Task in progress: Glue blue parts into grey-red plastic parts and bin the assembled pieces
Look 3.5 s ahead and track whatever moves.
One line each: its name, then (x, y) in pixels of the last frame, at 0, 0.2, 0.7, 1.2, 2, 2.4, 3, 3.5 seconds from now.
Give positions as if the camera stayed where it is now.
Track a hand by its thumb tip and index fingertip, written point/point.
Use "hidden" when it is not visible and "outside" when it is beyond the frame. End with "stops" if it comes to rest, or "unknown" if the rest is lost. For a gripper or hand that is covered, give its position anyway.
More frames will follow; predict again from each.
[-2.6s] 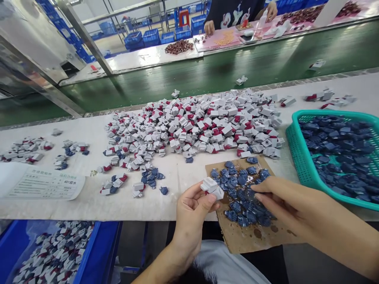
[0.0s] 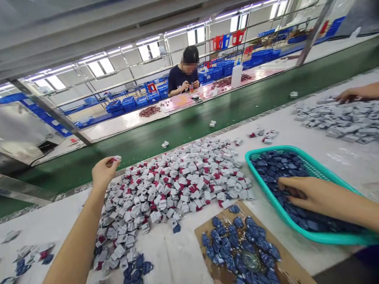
grey-red plastic part: (115, 160) (120, 184) (178, 273) (209, 269) (217, 276) (218, 277) (212, 271) (209, 268)
blue plastic part: hidden hidden (264, 262) (247, 257) outside outside outside outside
left hand: (120, 162)/(118, 162) (125, 178)/(119, 179) (183, 276)/(175, 256) outside/(206, 265) outside/(208, 275) outside/(210, 278) outside/(204, 272) outside/(202, 270)
right hand: (288, 186)/(282, 195) (287, 187)/(287, 195) (271, 258)/(265, 262) (256, 265)/outside outside outside outside outside

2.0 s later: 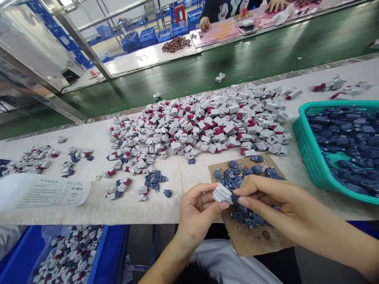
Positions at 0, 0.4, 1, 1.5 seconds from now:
grey-red plastic part: (222, 194) (220, 194) (218, 188) (215, 187)
blue plastic part: (235, 198) (233, 200) (231, 195) (227, 194)
right hand: (237, 195)/(241, 209) (234, 197)/(244, 212) (233, 196)/(240, 204) (227, 192)/(237, 204)

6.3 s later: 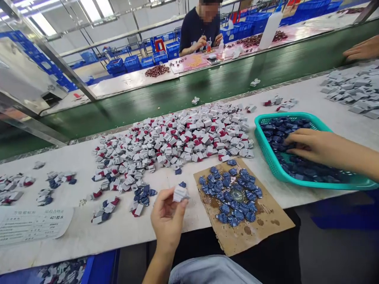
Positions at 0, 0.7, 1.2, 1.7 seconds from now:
grey-red plastic part: (181, 193) (192, 195) (187, 192) (201, 198)
left hand: (182, 196)/(174, 189) (195, 200)/(190, 189) (191, 196)/(184, 187) (209, 203)/(201, 195)
right hand: (285, 147)/(282, 145) (245, 199)/(235, 194) unknown

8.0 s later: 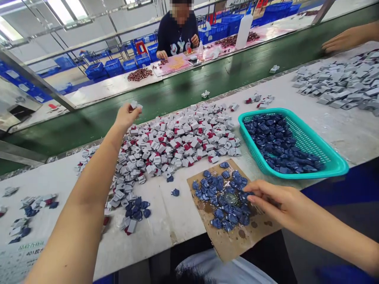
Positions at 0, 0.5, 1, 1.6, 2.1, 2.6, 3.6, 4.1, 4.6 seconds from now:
grey-red plastic part: (136, 106) (147, 150) (191, 200) (202, 208) (205, 211) (196, 199) hidden hidden hidden
grey-red plastic part: (205, 94) (205, 94) (205, 94) (205, 94) (205, 94) (205, 94) (205, 94) (205, 94) (143, 109)
blue plastic part: (247, 195) (233, 198) (226, 200) (215, 204) (215, 211) (207, 198) hidden hidden hidden
left hand: (142, 107)/(141, 108) (158, 156)/(150, 155) (200, 204)/(196, 200) (218, 215)/(208, 206) (221, 221)/(208, 212) (202, 204)/(206, 207) unknown
right hand: (247, 194)/(243, 193) (252, 203)/(242, 214) unknown

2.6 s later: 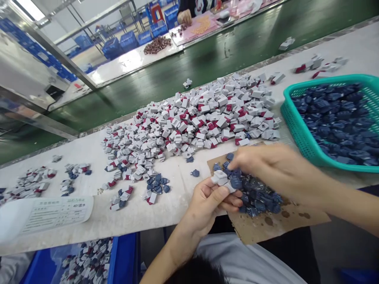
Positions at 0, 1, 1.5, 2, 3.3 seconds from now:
grey-red plastic part: (188, 83) (188, 83) (188, 83) (164, 78) (194, 186)
blue plastic part: hidden hidden hidden (332, 156) (256, 185)

